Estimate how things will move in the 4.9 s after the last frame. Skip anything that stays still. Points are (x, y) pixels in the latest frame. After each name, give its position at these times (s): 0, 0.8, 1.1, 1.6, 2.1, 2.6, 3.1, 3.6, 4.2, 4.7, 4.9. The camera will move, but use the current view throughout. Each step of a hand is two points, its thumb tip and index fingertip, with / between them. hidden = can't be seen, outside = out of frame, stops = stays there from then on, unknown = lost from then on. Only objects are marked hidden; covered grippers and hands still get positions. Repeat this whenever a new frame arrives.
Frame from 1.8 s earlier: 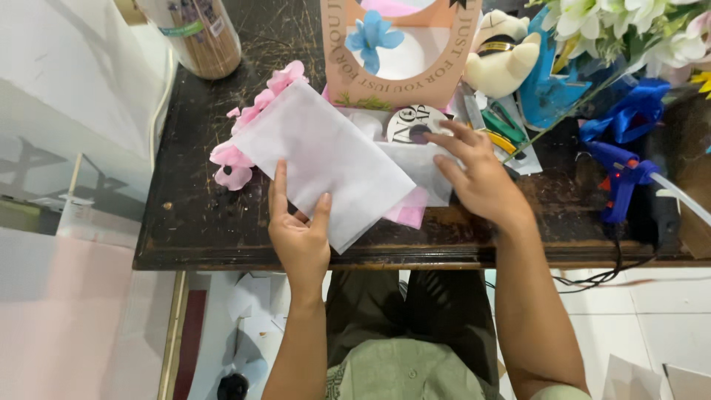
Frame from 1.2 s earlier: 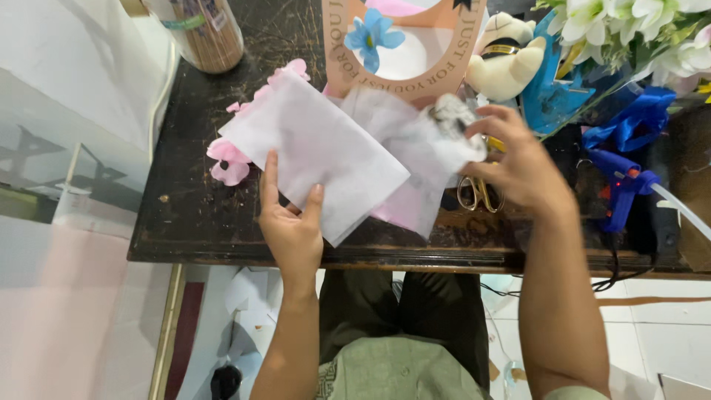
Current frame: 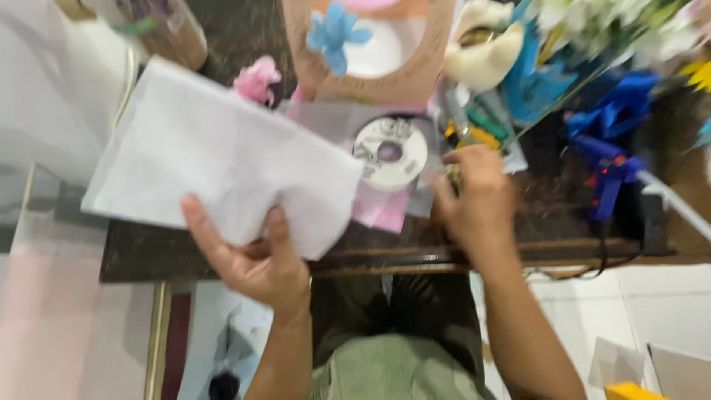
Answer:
white tissue sheet: (222, 161) (360, 159) (351, 155) (348, 145) (358, 166) (379, 174) (385, 192) (392, 190) (399, 202) (406, 212) (403, 202)
gold scissors: (458, 150) (505, 200) (505, 219) (470, 288) (456, 282) (470, 263) (464, 264) (465, 259) (465, 247) (463, 222) (460, 214)
left hand: (291, 215)/(194, 213) (359, 205)/(321, 160) (350, 204)/(338, 175) (349, 195)/(336, 172) (354, 210)/(346, 186) (369, 223)/(369, 197) (375, 233)/(376, 207) (376, 245)/(371, 197) (381, 254)/(379, 202) stops
right hand: (440, 182)/(446, 169) (522, 231)/(513, 247) (497, 271)/(490, 267) (526, 333)/(478, 354) (515, 317)/(466, 345) (535, 294)/(486, 332) (526, 292)/(470, 335) (531, 289)/(467, 330) (531, 280)/(466, 319) (526, 261)/(449, 266) (510, 251)/(471, 283)

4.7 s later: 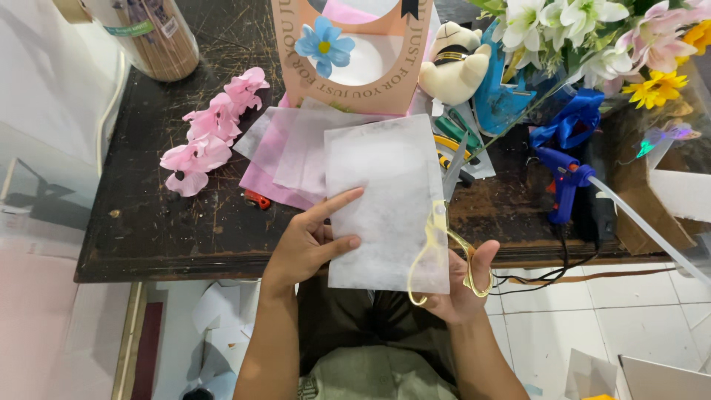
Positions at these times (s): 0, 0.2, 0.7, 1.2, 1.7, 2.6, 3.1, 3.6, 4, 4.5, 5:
white tissue sheet: (386, 206) (383, 196) (374, 187) (364, 187) (363, 182) (305, 168) (318, 137) (322, 144) (326, 144) (325, 148) (298, 169)
gold scissors: (438, 217) (435, 209) (460, 163) (439, 140) (423, 113) (435, 103) stops
black ribbon spool with white label: (388, 144) (388, 144) (388, 144) (388, 144) (388, 144) (373, 150) (411, 117) (407, 124) (417, 115) (393, 136) (381, 142)
left hand: (361, 246)/(359, 197) (359, 248)/(357, 194) (352, 237)/(344, 184) (348, 216)/(342, 172) (335, 198)/(337, 172) (280, 188)/(266, 165) (309, 175)/(275, 137) (343, 190)/(302, 159) (329, 187)/(281, 154) (337, 193)/(295, 162) (262, 217)/(211, 183)
right hand: (496, 255)/(426, 259) (481, 245)/(446, 277) (483, 204)/(461, 233) (433, 162)/(432, 182) (441, 119)/(439, 111) (373, 183)/(379, 149) (403, 156)/(415, 110) (407, 146)/(413, 118) (413, 142)/(425, 111) (383, 179)/(396, 140) (372, 172)/(386, 140)

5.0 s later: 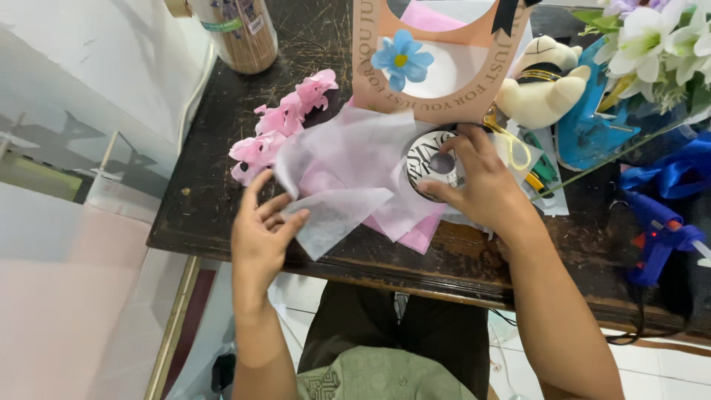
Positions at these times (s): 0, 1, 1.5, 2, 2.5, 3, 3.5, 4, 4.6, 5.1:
white tissue sheet: (350, 178) (477, 166) (465, 172) (585, 93) (471, 108) (465, 113) (463, 107) (456, 98) (509, 161) (513, 162)
black ribbon spool with white label: (440, 163) (448, 138) stops
left hand: (307, 221)/(266, 179) (423, 174)/(471, 156) (439, 160)/(470, 134) (492, 161)/(493, 138) (468, 133)/(481, 122) (459, 129)/(460, 146) (471, 133)/(467, 122) (464, 135)/(456, 117) (494, 172)/(491, 164) (497, 177)/(488, 186)
right hand: (424, 193)/(445, 162) (662, 125)/(556, 97) (515, 159)/(511, 148) (644, 138)/(657, 132) (501, 167)/(489, 141) (475, 154)/(484, 147) (478, 143)/(498, 128) (508, 165)/(533, 105) (559, 134)/(533, 138) (537, 150)/(501, 133)

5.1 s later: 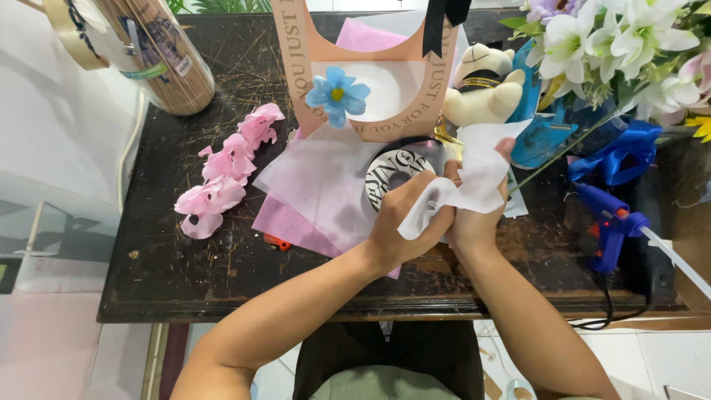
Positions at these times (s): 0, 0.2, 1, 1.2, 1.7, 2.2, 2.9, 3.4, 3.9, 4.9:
white tissue sheet: (464, 180) (448, 173) (427, 170) (418, 171) (385, 167) (335, 158) (323, 168) (345, 176) (446, 108) (374, 196)
left hand: (451, 198)/(445, 209) (445, 191)/(433, 209) (463, 207)/(443, 153) (453, 186)/(444, 169) (389, 155)/(402, 175) (314, 141)/(351, 165) (302, 158)/(335, 167) (320, 162)/(362, 176) (423, 171)/(401, 151) (425, 181)/(401, 182)
right hand: (485, 164)/(449, 149) (486, 168)/(454, 135) (490, 176)/(421, 121) (473, 167)/(407, 171) (398, 176)/(419, 130) (392, 197)/(398, 183) (375, 204)/(372, 198) (385, 198)/(383, 192) (487, 142)/(488, 142) (403, 205)/(409, 207)

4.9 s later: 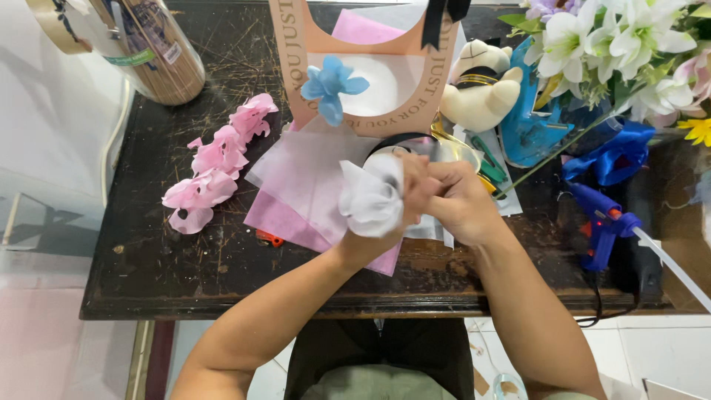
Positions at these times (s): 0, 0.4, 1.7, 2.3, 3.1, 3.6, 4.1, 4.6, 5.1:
white tissue sheet: (374, 194) (439, 136) (378, 130) (397, 159) (379, 133) (329, 134) (342, 126) (374, 126) (382, 143)
left hand: (427, 180)/(402, 180) (430, 228)/(399, 122) (423, 157)/(422, 169) (418, 179)/(427, 169) (402, 176)/(385, 136) (335, 144)/(309, 105) (341, 123)/(315, 115) (409, 157)/(392, 143) (416, 168)/(393, 146)
right hand: (403, 204)/(409, 205) (455, 161)/(457, 164) (425, 167)/(426, 152) (439, 161)/(436, 170) (409, 172)/(410, 160) (352, 154)/(360, 124) (382, 142)/(399, 119) (404, 184)/(407, 168) (407, 177)/(406, 175)

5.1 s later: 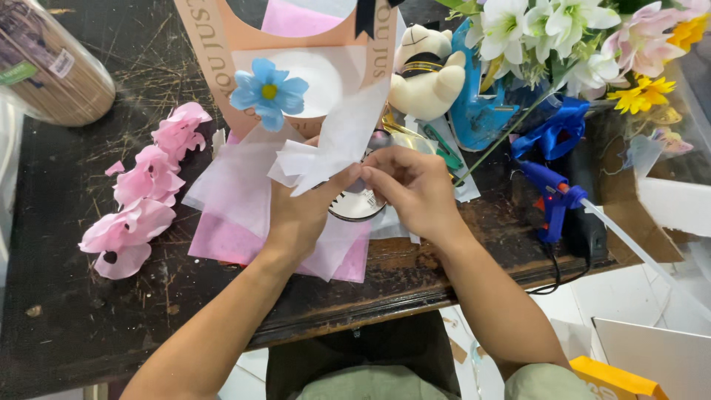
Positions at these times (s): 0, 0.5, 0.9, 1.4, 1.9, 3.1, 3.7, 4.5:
white tissue sheet: (331, 144) (321, 122) (322, 123) outside outside outside outside (16, 48)
wooden skewer: hidden hidden hidden hidden hidden outside outside (232, 17)
left hand: (371, 169)/(343, 146) (354, 160)/(348, 172) (349, 165)/(330, 143) (56, 142)/(11, 123) outside outside outside (107, 52)/(121, 32)
right hand: (364, 179)/(362, 176) (353, 179)/(355, 168) (352, 170)/(352, 166) (233, 205)/(228, 191) outside outside outside (376, 11)/(372, 22)

